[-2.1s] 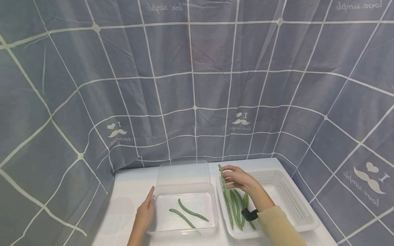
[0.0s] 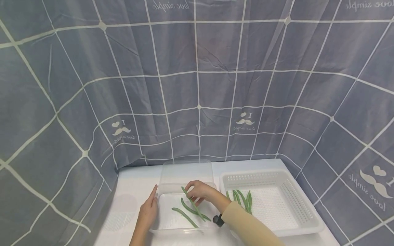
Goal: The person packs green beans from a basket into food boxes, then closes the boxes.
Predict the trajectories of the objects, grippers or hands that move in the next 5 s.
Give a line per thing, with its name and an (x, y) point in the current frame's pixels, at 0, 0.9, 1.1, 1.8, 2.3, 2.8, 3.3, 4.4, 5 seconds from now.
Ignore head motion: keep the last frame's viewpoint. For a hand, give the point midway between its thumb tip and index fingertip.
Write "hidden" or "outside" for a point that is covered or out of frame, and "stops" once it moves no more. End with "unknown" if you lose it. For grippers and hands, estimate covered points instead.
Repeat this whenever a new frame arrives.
green bean: (193, 204) (193, 213) stops
right hand: (184, 197) (184, 207) (185, 209) (185, 209) (185, 211) (184, 210) (182, 202) (213, 175) (229, 179)

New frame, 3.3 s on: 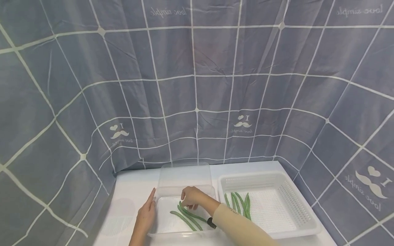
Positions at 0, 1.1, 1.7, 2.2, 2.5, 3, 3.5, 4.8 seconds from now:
right hand: (180, 205) (211, 177) (227, 182) (245, 187) (249, 192) (253, 200) (247, 204) (243, 203)

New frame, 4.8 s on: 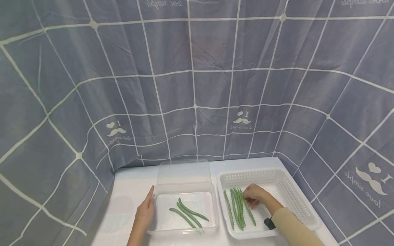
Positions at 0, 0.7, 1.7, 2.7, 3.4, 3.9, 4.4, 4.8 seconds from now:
green bean: (248, 208) (246, 201) (233, 186) (202, 193) (193, 200) (190, 208) (189, 213) (188, 215)
right hand: (242, 200) (239, 192) (226, 177) (194, 184) (184, 193) (180, 202) (179, 208) (180, 212)

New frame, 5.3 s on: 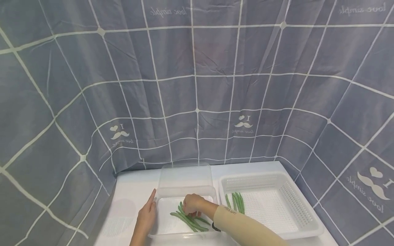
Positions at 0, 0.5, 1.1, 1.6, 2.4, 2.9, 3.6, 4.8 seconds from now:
green bean: (242, 204) (242, 204) (242, 204) (242, 204) (242, 204) (242, 204) (242, 204) (242, 213)
right hand: (184, 215) (181, 210) (188, 196) (210, 186) (245, 192) (248, 198) (243, 204) (239, 207)

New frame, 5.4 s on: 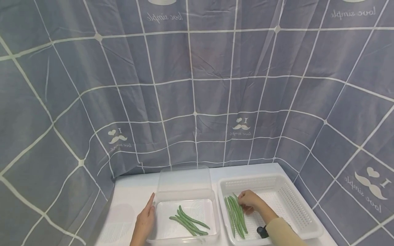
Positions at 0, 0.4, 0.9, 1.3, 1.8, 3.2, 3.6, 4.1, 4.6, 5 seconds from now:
green bean: (241, 213) (242, 206) (239, 200) (234, 196) (220, 195) (190, 209) (189, 216) (188, 217) (189, 220) (189, 221)
right hand: (237, 205) (236, 199) (234, 193) (228, 188) (214, 186) (183, 203) (182, 209) (180, 212) stops

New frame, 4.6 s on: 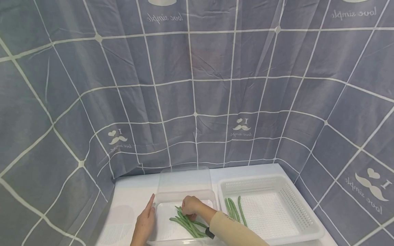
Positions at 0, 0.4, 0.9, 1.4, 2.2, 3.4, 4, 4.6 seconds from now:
right hand: (181, 215) (182, 216) (182, 213) (189, 201) (233, 194) (248, 206) (240, 210) (239, 210)

